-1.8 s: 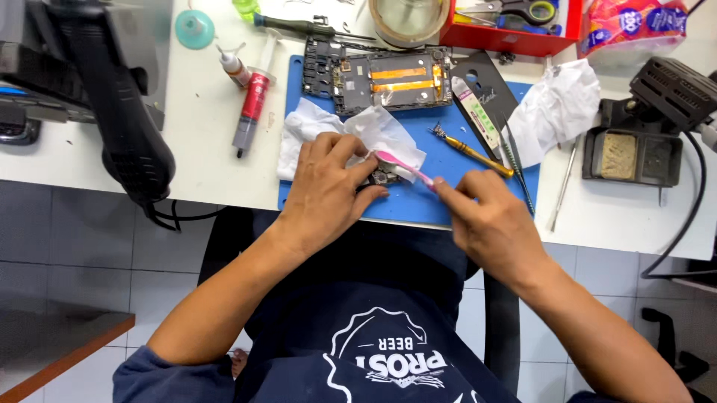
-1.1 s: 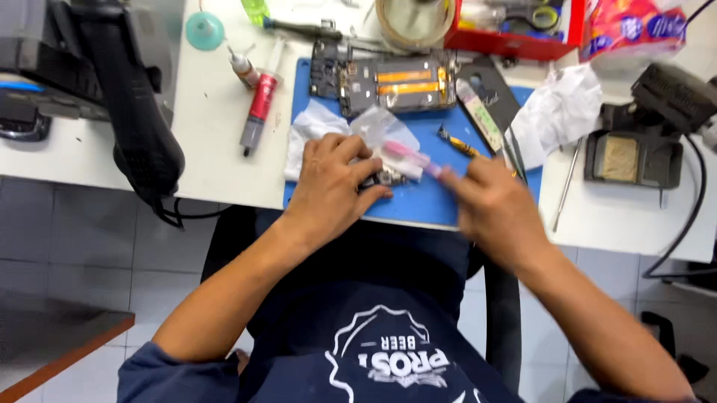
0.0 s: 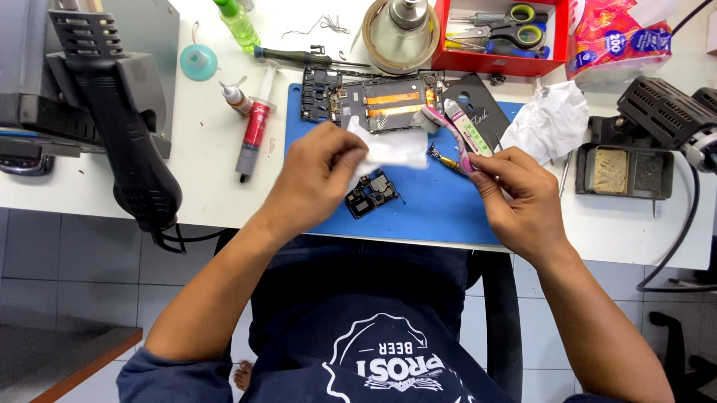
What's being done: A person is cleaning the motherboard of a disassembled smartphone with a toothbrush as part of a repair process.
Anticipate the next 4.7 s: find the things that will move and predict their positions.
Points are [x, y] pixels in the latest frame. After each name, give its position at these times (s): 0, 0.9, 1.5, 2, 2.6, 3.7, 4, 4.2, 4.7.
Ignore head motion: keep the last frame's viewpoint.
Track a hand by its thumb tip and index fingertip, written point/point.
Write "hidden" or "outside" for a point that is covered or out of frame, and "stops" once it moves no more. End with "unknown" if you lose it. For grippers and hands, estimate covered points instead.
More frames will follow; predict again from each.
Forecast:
pink toothbrush: [460, 143] [413, 194] [444, 167] [443, 194] [421, 204] [461, 168] [414, 203] [354, 168] [392, 142]
white tissue: [379, 151] [369, 170] [363, 171] [377, 173] [376, 182] [340, 157] [305, 128] [292, 129] [294, 143]
smartphone motherboard: [371, 194] [378, 193] [383, 193] hidden hidden [332, 199] stops
left hand: [361, 149]/[366, 152] [376, 198]/[370, 189] [367, 190]/[364, 189] [379, 200]/[376, 198] [377, 208]/[378, 201] [324, 135]/[327, 143] [261, 107]/[278, 109] [252, 115]/[272, 116] [259, 125]/[262, 111]
right hand: [474, 169]/[467, 158] [454, 214]/[429, 203] [463, 190]/[451, 179] [462, 213]/[454, 204] [464, 220]/[436, 208] [476, 196]/[470, 183] [402, 220]/[407, 189] [359, 183]/[345, 157] [396, 167]/[393, 160]

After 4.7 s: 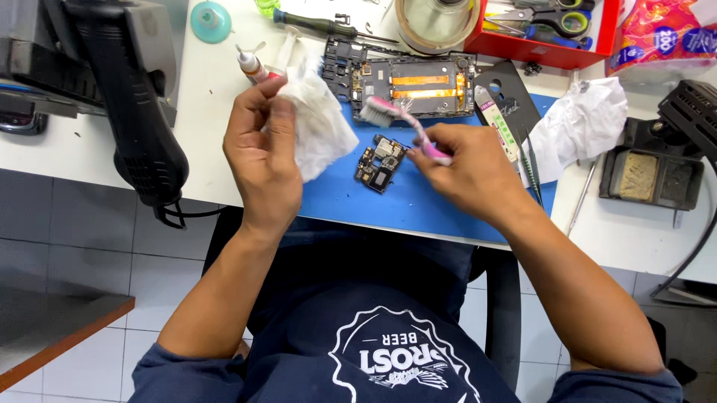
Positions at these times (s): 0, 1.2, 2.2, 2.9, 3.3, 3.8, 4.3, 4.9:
pink toothbrush: [416, 128] [448, 105] [431, 178] [465, 155] [467, 155] [492, 147] [458, 167] [434, 168]
white tissue: [316, 121] [381, 172] [380, 170] [377, 170] [390, 179] [383, 187] [401, 156] [387, 156]
left hand: [280, 97]/[284, 82] [380, 160]/[378, 130] [384, 177]/[381, 157] [372, 149]/[365, 137] [392, 164]/[386, 166] [375, 169]/[379, 160] [389, 162]/[404, 137] [383, 171]/[382, 135]
right hand: [418, 155]/[414, 147] [439, 150]/[443, 112] [475, 210]/[449, 191] [486, 177]/[478, 167] [489, 177]/[481, 166] [512, 173]/[504, 155] [477, 191]/[467, 177] [472, 197]/[452, 177]

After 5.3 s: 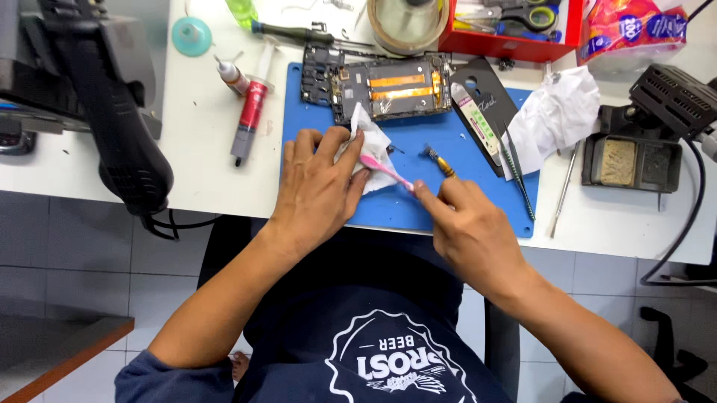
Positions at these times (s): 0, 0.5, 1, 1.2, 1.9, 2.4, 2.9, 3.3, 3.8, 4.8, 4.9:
pink toothbrush: [402, 180] [424, 169] [412, 185] [417, 177] [407, 171] [404, 177] [435, 138] [432, 137] [406, 174] [414, 183] [417, 169]
white tissue: [370, 152] [360, 133] [360, 138] [361, 139] [358, 130] [360, 131] [298, 97] [347, 131] [352, 133] [370, 137] [366, 134]
left hand: [366, 172]/[362, 137] [363, 157]/[344, 110] [363, 167]/[340, 113] [365, 170]/[341, 116] [356, 159]/[335, 103] [354, 164]/[330, 106] [292, 108]/[250, 54] [344, 163]/[326, 105] [350, 172]/[331, 109] [361, 170]/[346, 108] [360, 169]/[345, 108]
right hand: [445, 208]/[417, 189] [455, 190]/[442, 178] [453, 220]/[428, 197] [453, 211]/[434, 186] [445, 192]/[426, 181] [446, 206]/[421, 187] [453, 169]/[443, 151] [458, 159]/[447, 149] [451, 196]/[426, 182] [456, 215]/[430, 191] [458, 198]/[432, 184]

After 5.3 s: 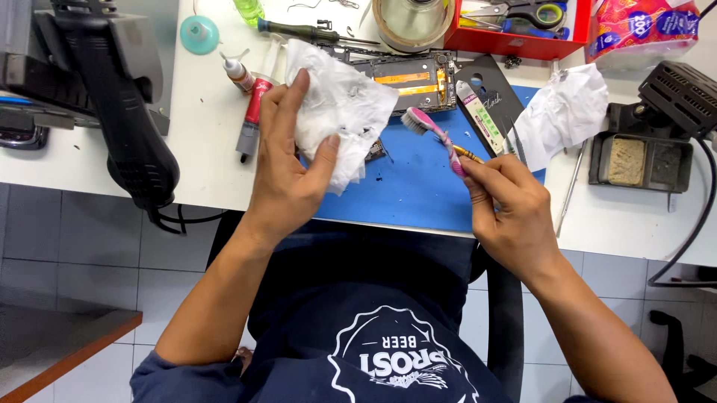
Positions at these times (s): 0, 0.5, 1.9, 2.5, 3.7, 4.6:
pink toothbrush: [448, 144] [428, 144] [456, 145] [413, 174] [394, 212] [461, 160]
white tissue: [339, 112] [302, 117] [320, 91] [362, 150] [297, 108] [384, 151]
smartphone motherboard: [374, 151] [374, 151] [374, 151] [386, 175] [387, 169] [406, 179]
left hand: [331, 138]/[306, 72] [291, 142]/[274, 78] [295, 114]/[280, 51] [342, 169]/[352, 118] [280, 111]/[264, 60] [367, 170]/[368, 117]
right hand: [468, 175]/[456, 160] [450, 171]/[440, 158] [475, 177]/[467, 164] [450, 194]/[431, 183] [407, 169]/[400, 177] [465, 189]/[456, 178]

